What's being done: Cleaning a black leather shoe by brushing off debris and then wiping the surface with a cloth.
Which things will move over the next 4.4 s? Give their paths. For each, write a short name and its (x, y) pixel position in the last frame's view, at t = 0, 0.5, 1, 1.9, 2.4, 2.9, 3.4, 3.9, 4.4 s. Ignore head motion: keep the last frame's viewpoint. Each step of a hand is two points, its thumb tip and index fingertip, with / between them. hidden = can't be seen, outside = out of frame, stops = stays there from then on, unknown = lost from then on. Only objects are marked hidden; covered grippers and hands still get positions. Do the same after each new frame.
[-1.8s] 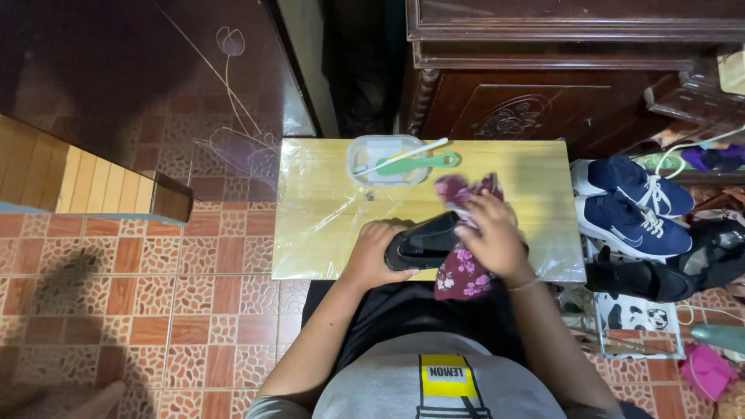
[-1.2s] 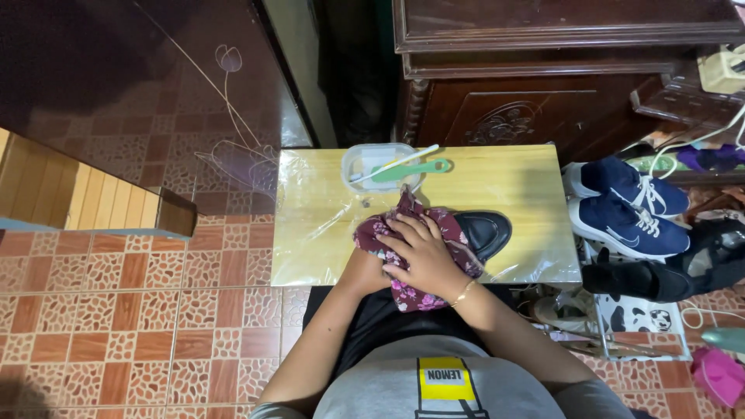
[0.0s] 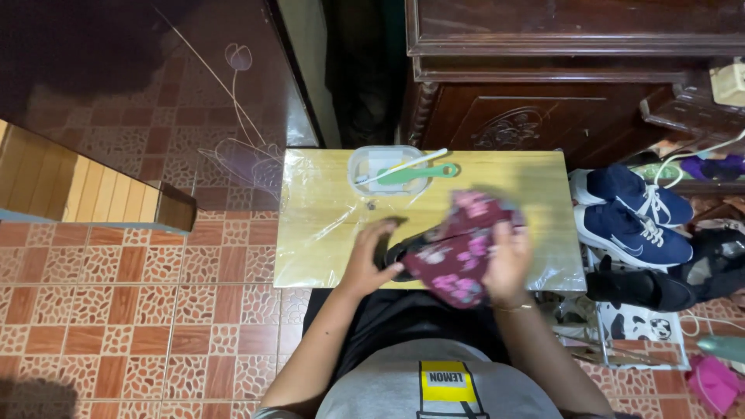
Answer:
black leather shoe: (442, 250) (442, 250) (457, 249) stops
maroon floral cloth: (463, 249) (440, 246) (425, 242) (440, 236) (441, 224) (492, 232) (453, 239) (405, 250) (410, 251)
left hand: (402, 272)/(397, 229) (444, 286)/(438, 237) (435, 263)/(434, 235) (461, 242)/(451, 217) (452, 235)/(434, 188) (445, 293)/(438, 224) (424, 284)/(412, 226) (427, 285)/(405, 230) (427, 283)/(396, 217)
right hand: (496, 210)/(495, 220) (467, 258)/(464, 232) (474, 211)/(469, 203) (486, 220)/(482, 199) (471, 249)/(479, 199) (476, 232)/(496, 208) (444, 240)/(461, 216) (396, 260)/(402, 230) (403, 255)/(410, 228)

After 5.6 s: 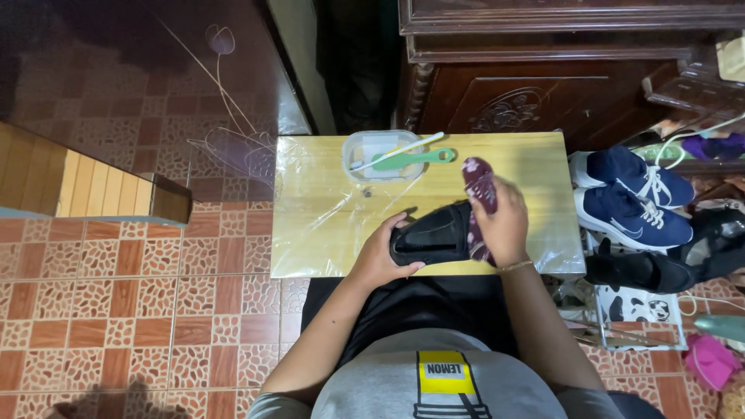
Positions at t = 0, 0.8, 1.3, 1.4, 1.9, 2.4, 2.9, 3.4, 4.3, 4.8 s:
black leather shoe: (447, 233) (453, 224) (467, 229) (467, 228) (470, 236) (459, 210) (455, 228) (447, 236) (441, 230) (435, 212)
maroon floral cloth: (480, 207) (486, 216) (393, 246) (403, 243) (426, 238) (429, 235) (452, 230) (472, 221) (492, 212) (493, 212)
left hand: (419, 268)/(402, 214) (423, 265)/(407, 221) (435, 267)/(416, 228) (436, 272)/(415, 232) (427, 281)/(422, 229) (417, 253)/(423, 225) (417, 259)/(427, 238) (411, 261)/(424, 243) (407, 258)/(404, 224) (407, 252)/(393, 214)
right hand: (469, 201)/(488, 179) (477, 220)/(504, 203) (390, 262)/(392, 235) (397, 245)/(404, 218) (409, 238)/(427, 208) (440, 261)/(425, 231) (460, 250)/(456, 222) (472, 239)/(473, 214) (492, 185)/(493, 174) (493, 219)/(501, 197)

